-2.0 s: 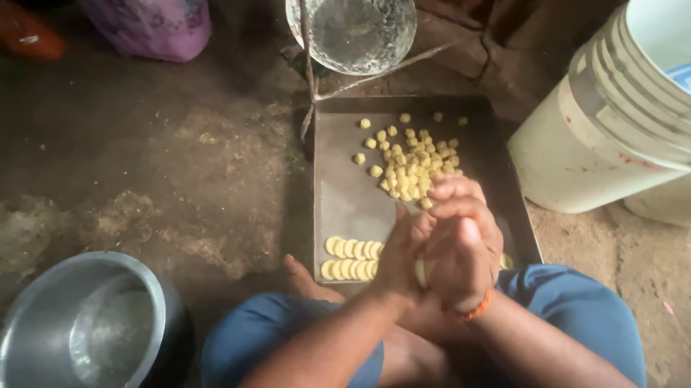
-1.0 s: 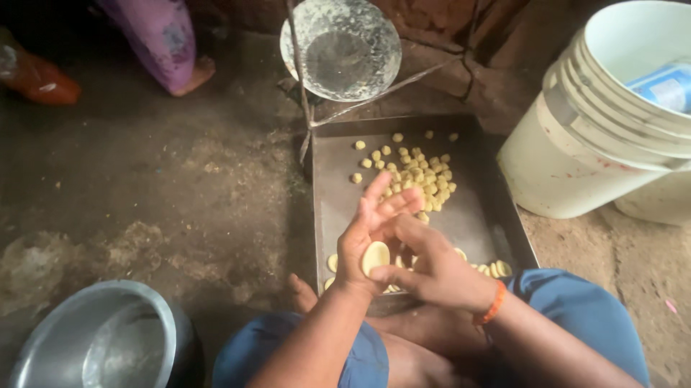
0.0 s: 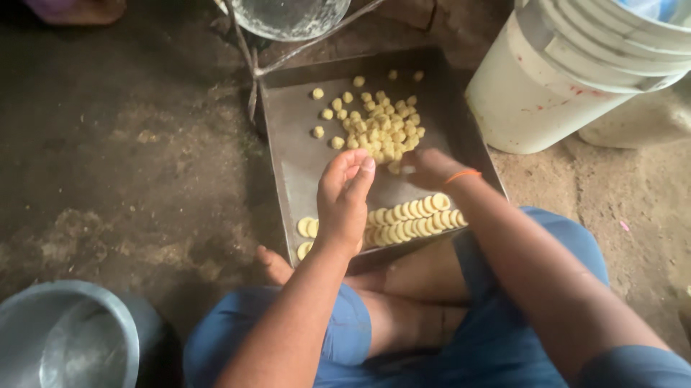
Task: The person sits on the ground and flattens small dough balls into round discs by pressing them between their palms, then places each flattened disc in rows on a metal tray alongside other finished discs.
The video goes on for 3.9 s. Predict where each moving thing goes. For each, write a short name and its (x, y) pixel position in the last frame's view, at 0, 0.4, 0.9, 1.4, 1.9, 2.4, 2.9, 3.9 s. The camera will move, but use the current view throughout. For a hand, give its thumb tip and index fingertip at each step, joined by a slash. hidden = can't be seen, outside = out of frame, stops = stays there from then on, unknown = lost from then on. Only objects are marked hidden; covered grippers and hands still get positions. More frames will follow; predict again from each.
yellow dough piece: (394, 167) hidden hidden hidden hidden hidden (353, 205) (391, 270)
left hand: (368, 168)/(367, 158) (341, 161)/(330, 149) (354, 183)/(373, 152) (346, 194)/(375, 152) (350, 185)/(380, 159) (344, 192)/(385, 176) (308, 170)/(362, 148) (352, 196)/(388, 161)
right hand: (410, 180)/(406, 173) (378, 175)/(375, 155) (374, 178)/(345, 137) (351, 225)/(356, 141) (405, 269)/(359, 165) (413, 212)/(363, 167) (363, 183)/(354, 175) (500, 277)/(388, 223)

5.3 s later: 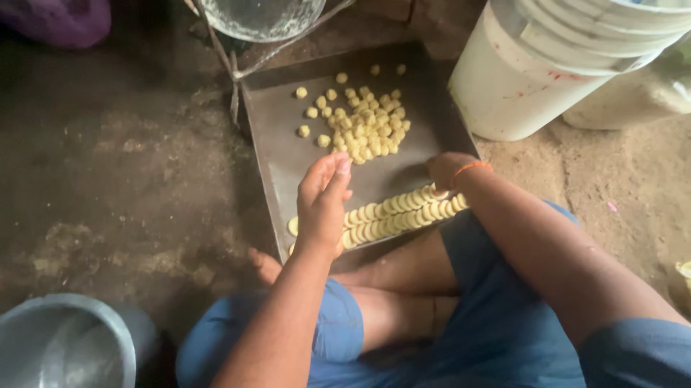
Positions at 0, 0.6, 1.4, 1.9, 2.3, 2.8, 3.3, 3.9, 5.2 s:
yellow dough piece: hidden (367, 151) hidden hidden hidden hidden hidden (318, 201) (326, 223)
left hand: (343, 164)/(344, 156) (349, 161)/(341, 151) (334, 148)/(355, 145) (341, 158)/(345, 146) (312, 178)/(324, 135) (331, 179)/(370, 145) (378, 189)/(397, 160) (263, 157)/(314, 135) (295, 158)/(365, 138)
right hand: (442, 191)/(438, 178) (379, 160)/(367, 146) (346, 185)/(344, 165) (363, 142)/(364, 125) (358, 225)/(317, 144) (413, 215)/(362, 120) (423, 191)/(375, 132) (325, 204)/(321, 185) (356, 179)/(341, 174)

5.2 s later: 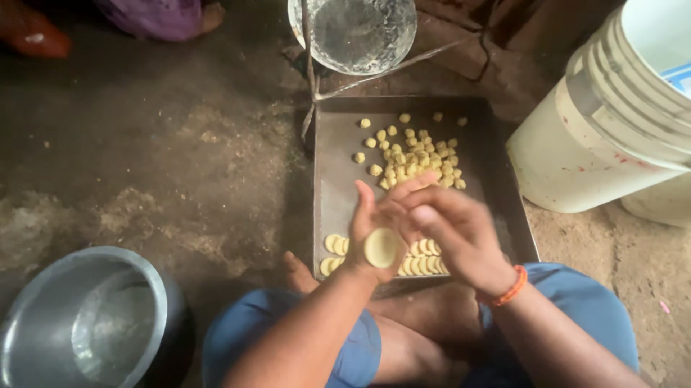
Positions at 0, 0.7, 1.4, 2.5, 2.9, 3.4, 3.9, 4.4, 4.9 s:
yellow dough piece: (381, 248) (481, 245) hidden (493, 240) stops
yellow dough piece: hidden hidden (445, 186) hidden hidden hidden hidden hidden (392, 223)
left hand: (361, 183)/(428, 179) (399, 192)/(399, 183) (400, 195)/(394, 184) (405, 195)/(415, 189) (375, 206)/(394, 170) (410, 223)/(417, 186) (388, 217)/(430, 195) (384, 222)/(446, 206) (332, 179)/(388, 168)
right hand: (416, 214)/(402, 207) (480, 249)/(478, 240) (449, 190)/(443, 171) (425, 183)/(421, 166) (417, 244)/(403, 165) (461, 249)/(449, 158) (455, 224)/(443, 165) (501, 237)/(442, 177) (387, 233)/(384, 204)

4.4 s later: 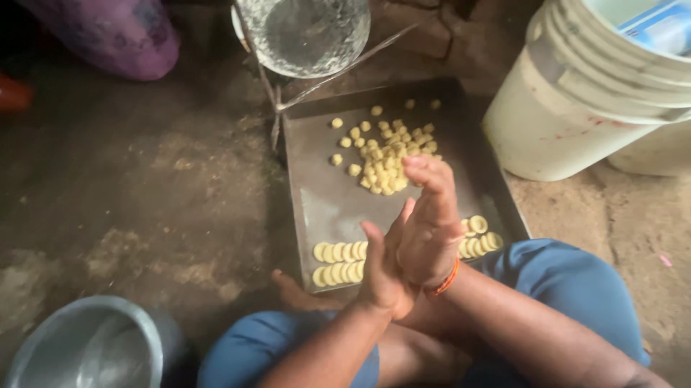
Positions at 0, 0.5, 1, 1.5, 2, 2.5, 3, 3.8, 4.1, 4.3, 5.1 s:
yellow dough piece: hidden (351, 242) (381, 301) (380, 308) (364, 259) (485, 224) stops
yellow dough piece: hidden hidden hidden hidden hidden hidden hidden (405, 154) (402, 176) hidden hidden
left hand: (358, 230)/(422, 199) (298, 194)/(356, 172) (367, 223)/(434, 215) (396, 218)/(434, 232) (331, 189)/(346, 170) (386, 199)/(388, 190) (390, 203)/(386, 192) (380, 193)/(359, 173) (355, 190)/(360, 186) (365, 194)/(356, 178) (370, 240)/(374, 188)
right hand: (470, 234)/(404, 178) (360, 243)/(352, 213) (454, 267)/(409, 235) (477, 340)/(403, 273) (370, 259)/(373, 242) (491, 225)/(482, 220) (469, 170)/(468, 168) (413, 182)/(406, 152) (404, 185)/(402, 158) (411, 169)/(414, 148) (388, 307)/(362, 198)

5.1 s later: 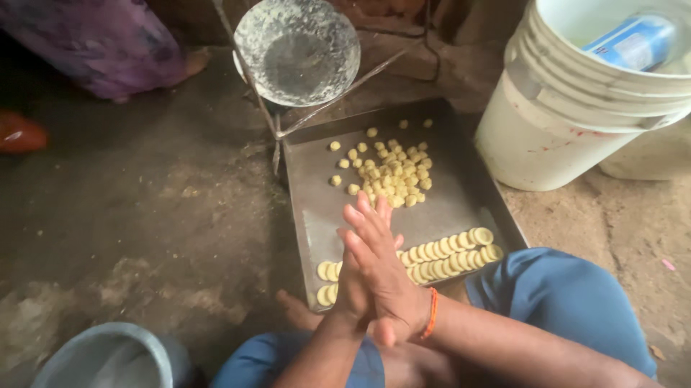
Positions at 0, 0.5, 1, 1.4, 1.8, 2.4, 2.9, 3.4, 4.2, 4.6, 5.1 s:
yellow dough piece: hidden hidden hidden (379, 257) (352, 264) (393, 313) (393, 292) (441, 211) hidden hidden (486, 235)
yellow dough piece: hidden hidden hidden hidden hidden hidden hidden hidden hidden (415, 203) (364, 226)
left hand: (367, 256)/(370, 206) (349, 285)/(380, 180) (344, 243)/(398, 212) (350, 226)/(391, 202) (312, 208)/(361, 201) (358, 241)/(403, 208) (356, 222)/(414, 213) (339, 208)/(358, 193) (360, 205)/(349, 189) (372, 210)/(363, 198) (348, 199)/(361, 199)
right hand: (385, 319)/(356, 216) (436, 285)/(398, 189) (447, 261)/(368, 230) (393, 227)/(371, 223) (363, 266)/(352, 242) (469, 364)/(402, 268) (397, 235)/(380, 219) (447, 219)/(445, 208) (455, 200)/(448, 195) (418, 204)/(411, 197) (370, 230)/(371, 223)

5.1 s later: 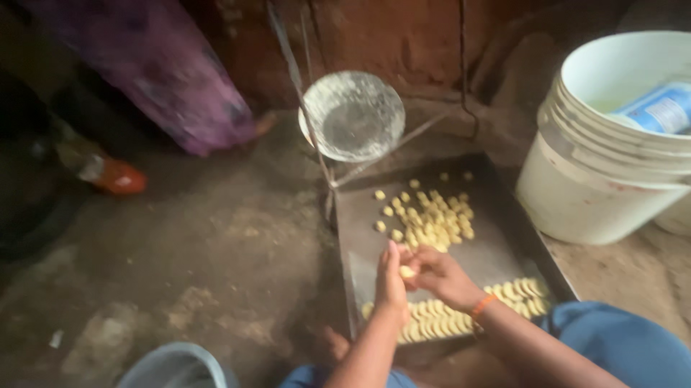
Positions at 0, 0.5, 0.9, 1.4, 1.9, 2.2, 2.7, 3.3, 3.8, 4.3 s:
yellow dough piece: (407, 272) hidden hidden hidden hidden hidden (401, 300) (444, 352) (443, 328) (387, 263)
left hand: (393, 246)/(405, 247) (435, 270)/(439, 238) (415, 270)/(431, 227) (428, 262)/(460, 235) (405, 274)/(452, 246) (402, 281)/(446, 257) (355, 246)/(403, 241) (411, 273)/(461, 251) (404, 260)/(485, 252) (328, 228)/(325, 216)
right hand: (413, 276)/(414, 269) (440, 240)/(424, 221) (413, 266)/(419, 207) (464, 298)/(443, 221) (426, 274)/(437, 242) (512, 279)/(456, 236) (402, 297)/(397, 285) (526, 374)/(444, 304) (472, 275)/(439, 261) (389, 270)/(389, 267)

